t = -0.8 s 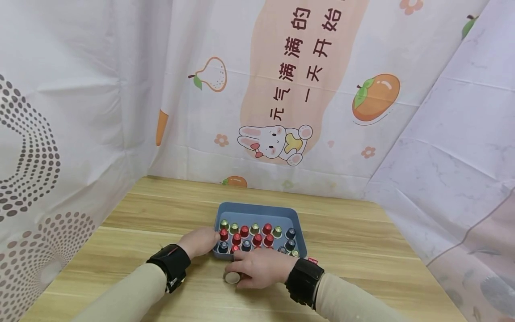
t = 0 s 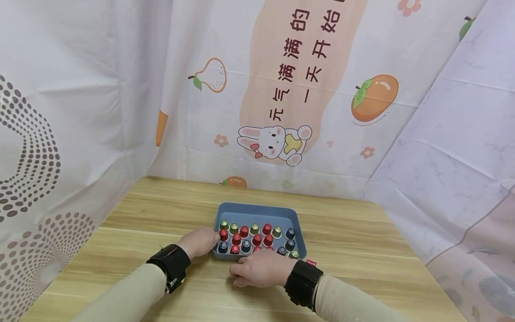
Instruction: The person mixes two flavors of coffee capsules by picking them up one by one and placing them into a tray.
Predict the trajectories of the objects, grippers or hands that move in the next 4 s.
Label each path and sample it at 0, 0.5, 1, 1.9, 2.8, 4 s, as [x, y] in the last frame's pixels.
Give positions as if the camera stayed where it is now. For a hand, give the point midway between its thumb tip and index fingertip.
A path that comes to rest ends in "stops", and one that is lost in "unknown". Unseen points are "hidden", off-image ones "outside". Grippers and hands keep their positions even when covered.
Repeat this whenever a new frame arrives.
red coffee capsule: [239, 278] [240, 279] [241, 281] [241, 271] [265, 235] [279, 237]
right hand: [240, 285] [240, 285] [243, 290] [241, 280] [264, 243] [280, 243]

